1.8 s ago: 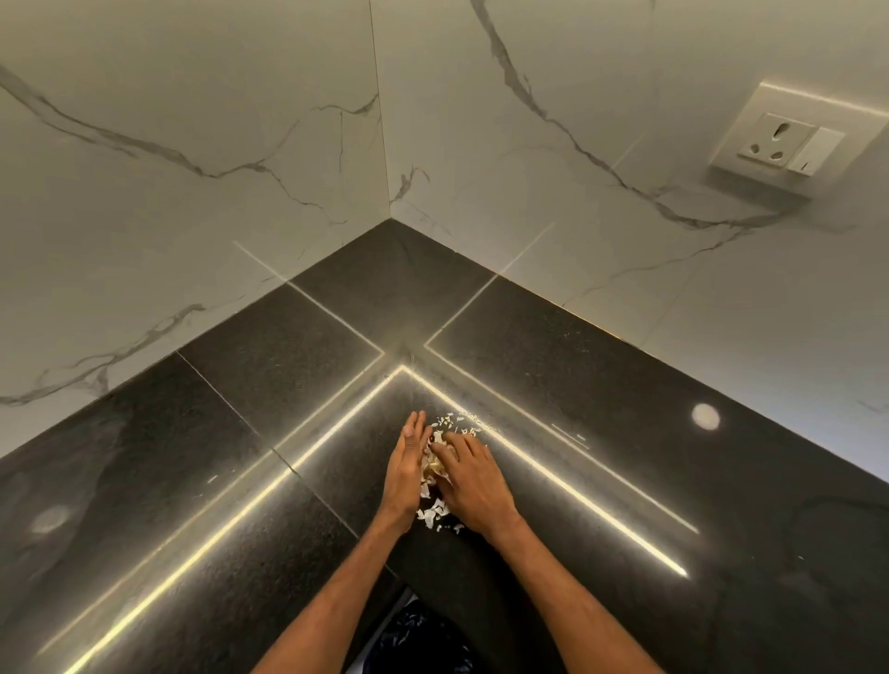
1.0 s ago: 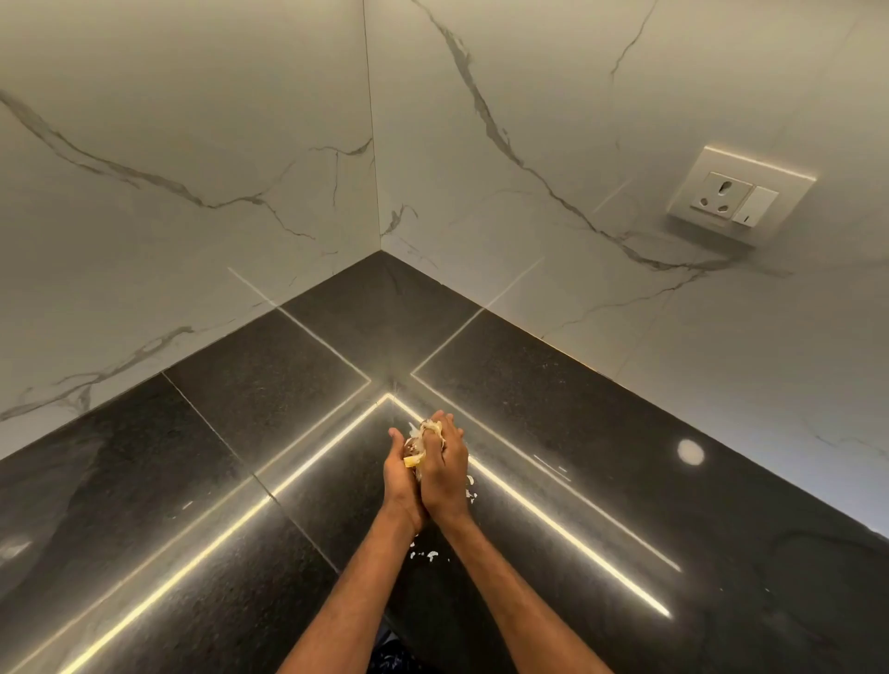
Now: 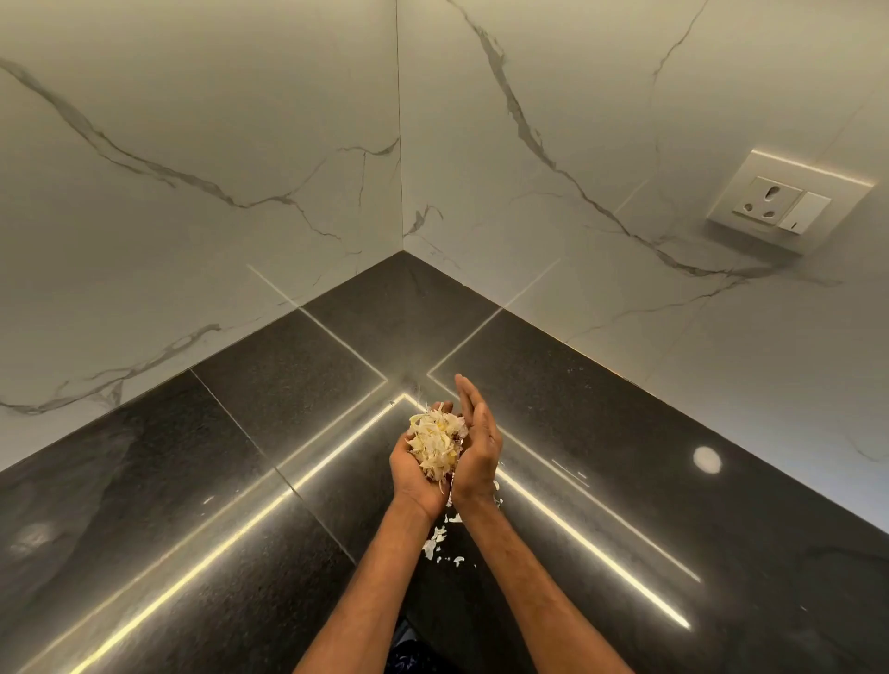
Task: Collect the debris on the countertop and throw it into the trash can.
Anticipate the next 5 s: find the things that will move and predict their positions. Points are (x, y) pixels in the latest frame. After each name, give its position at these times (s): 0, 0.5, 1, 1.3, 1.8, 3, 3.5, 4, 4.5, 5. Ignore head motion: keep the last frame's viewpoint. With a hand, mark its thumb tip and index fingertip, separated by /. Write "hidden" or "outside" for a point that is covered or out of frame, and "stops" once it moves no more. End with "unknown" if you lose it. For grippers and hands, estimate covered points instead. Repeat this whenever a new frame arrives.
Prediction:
heap of white and yellow flakes: (436, 442) (386, 437) (354, 440) (349, 438) (364, 439) (371, 452) (373, 458) (296, 464) (227, 486) (248, 481)
left hand: (423, 425)/(451, 408) (376, 423)/(398, 400) (340, 428)/(360, 403) (334, 428)/(353, 401) (348, 428)/(365, 404) (364, 439)/(388, 421) (355, 443)/(377, 424) (278, 447)/(296, 426) (205, 476)/(224, 445) (225, 474)/(242, 444)
right hand: (477, 406)/(458, 383) (466, 472)/(475, 439) (452, 498)/(441, 468) (396, 532)/(433, 463) (437, 509)/(432, 496) (385, 467)/(364, 455) (476, 469)/(475, 441) (382, 476)/(431, 424) (281, 503)/(296, 471) (374, 473)/(367, 472)

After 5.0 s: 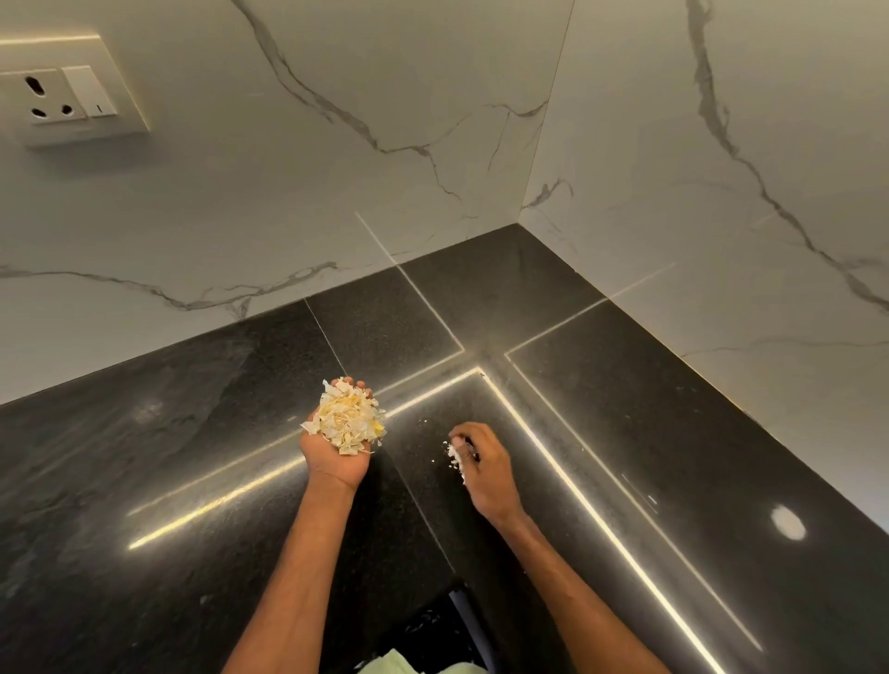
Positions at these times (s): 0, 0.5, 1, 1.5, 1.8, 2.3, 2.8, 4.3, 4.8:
heap of white and yellow flakes: (347, 416) (352, 418) (351, 421) (382, 421) (397, 429) (443, 427) (469, 445) outside outside
left hand: (329, 403)/(348, 380) (336, 405)/(357, 381) (332, 407)/(351, 384) (366, 404)/(384, 385) (378, 416)/(402, 398) (434, 407)/(463, 395) (457, 419)/(495, 408) outside outside
right hand: (459, 440)/(451, 437) (470, 454)/(494, 422) (432, 437)/(429, 428) (475, 491)/(470, 473) (495, 459)/(485, 447) (470, 415)/(468, 400) (509, 440)/(497, 415) outside outside

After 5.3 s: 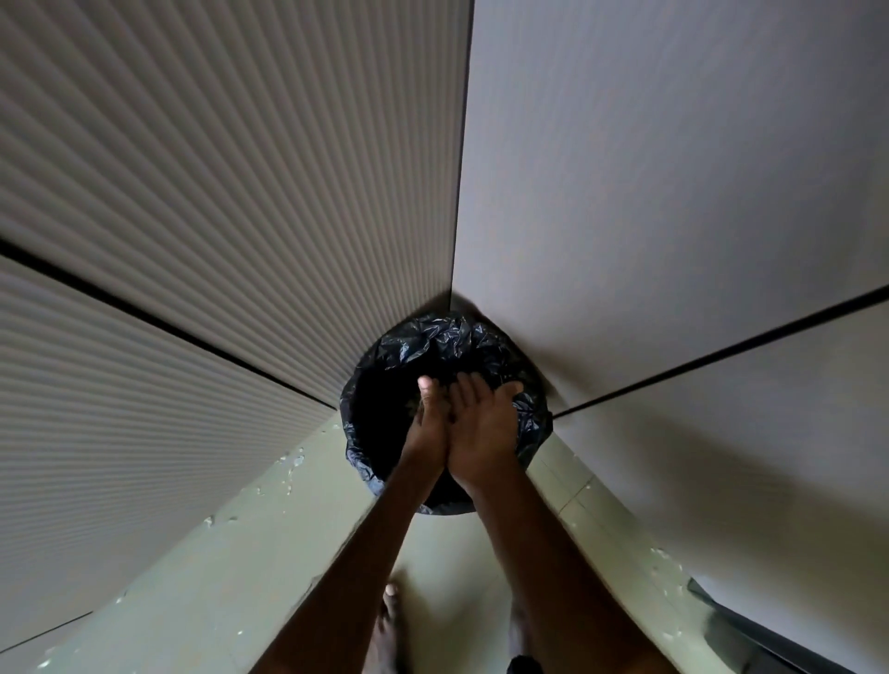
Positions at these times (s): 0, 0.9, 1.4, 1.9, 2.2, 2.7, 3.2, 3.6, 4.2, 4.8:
left hand: (431, 373)/(461, 382) (351, 352)/(418, 330) unknown
right hand: (488, 362)/(479, 363) (489, 383)/(454, 384) unknown

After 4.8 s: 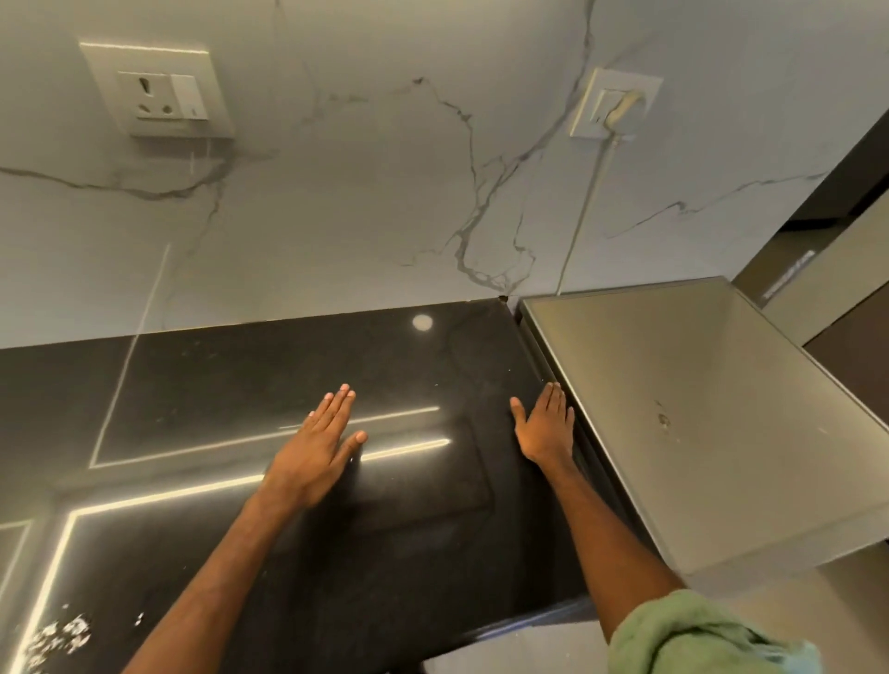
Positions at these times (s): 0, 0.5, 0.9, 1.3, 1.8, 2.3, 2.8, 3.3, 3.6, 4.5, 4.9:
left hand: (362, 434)/(349, 390) (368, 398)/(348, 366) (292, 419)/(267, 385) (237, 441)/(213, 406) outside outside (10, 574)/outside (5, 570)/outside (8, 568)/outside outside outside
right hand: (516, 400)/(555, 388) (383, 409)/(395, 375) (398, 334)/(402, 314) (352, 378)/(338, 365) (201, 495)/(220, 444) (161, 472)/(178, 437) (219, 382)/(240, 353) (157, 407)/(165, 371) (265, 357)/(271, 335) (48, 594)/(18, 562) (76, 570)/(83, 533)

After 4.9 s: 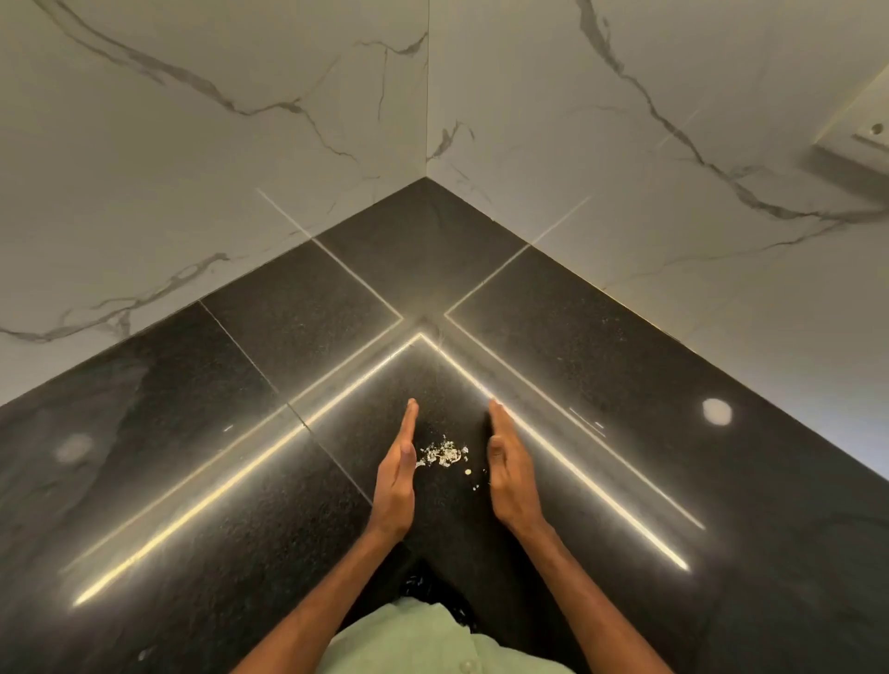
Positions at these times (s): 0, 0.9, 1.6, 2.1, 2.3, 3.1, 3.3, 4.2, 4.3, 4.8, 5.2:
small bunch of white crumbs: (443, 453) (444, 455) (451, 471) (407, 490) (394, 485) (351, 462) (358, 453) (332, 450) (331, 454) (366, 462) (379, 464)
left hand: (415, 435)/(416, 407) (380, 436)/(391, 413) (355, 443)/(405, 425) (379, 445)/(434, 431) (358, 443)/(417, 429) (320, 425)/(370, 406) (333, 417)/(379, 399) (304, 418)/(348, 395) (303, 419)/(348, 396) (337, 423)/(390, 407) (347, 423)/(401, 410)
right hand: (490, 434)/(491, 404) (453, 465)/(447, 457) (454, 464)/(444, 459) (428, 477)/(422, 465) (490, 462)/(489, 433) (479, 393)/(493, 362) (439, 451)/(428, 414) (382, 491)/(372, 452) (409, 490)/(397, 454) (460, 464)/(422, 435) (486, 475)/(467, 448)

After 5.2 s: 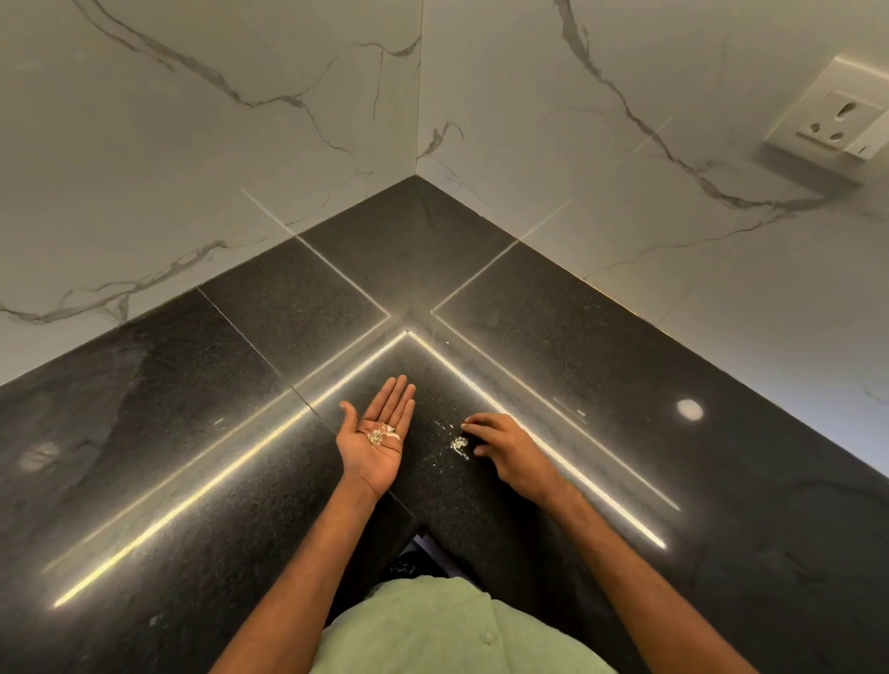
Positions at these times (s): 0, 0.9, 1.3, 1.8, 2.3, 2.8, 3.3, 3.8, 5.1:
left hand: (350, 398)/(401, 387) (363, 399)/(413, 387) (372, 403)/(420, 387) (360, 399)/(403, 382) (357, 404)/(403, 389) (357, 405)/(403, 389) (355, 405)/(402, 389) (363, 409)/(411, 394) (357, 415)/(400, 394)
right hand: (481, 447)/(463, 422) (416, 417)/(421, 414) (399, 425)/(395, 423) (471, 407)/(472, 381) (460, 453)/(457, 413) (451, 466)/(447, 423) (448, 472)/(449, 434) (447, 422)/(434, 407) (462, 483)/(476, 433)

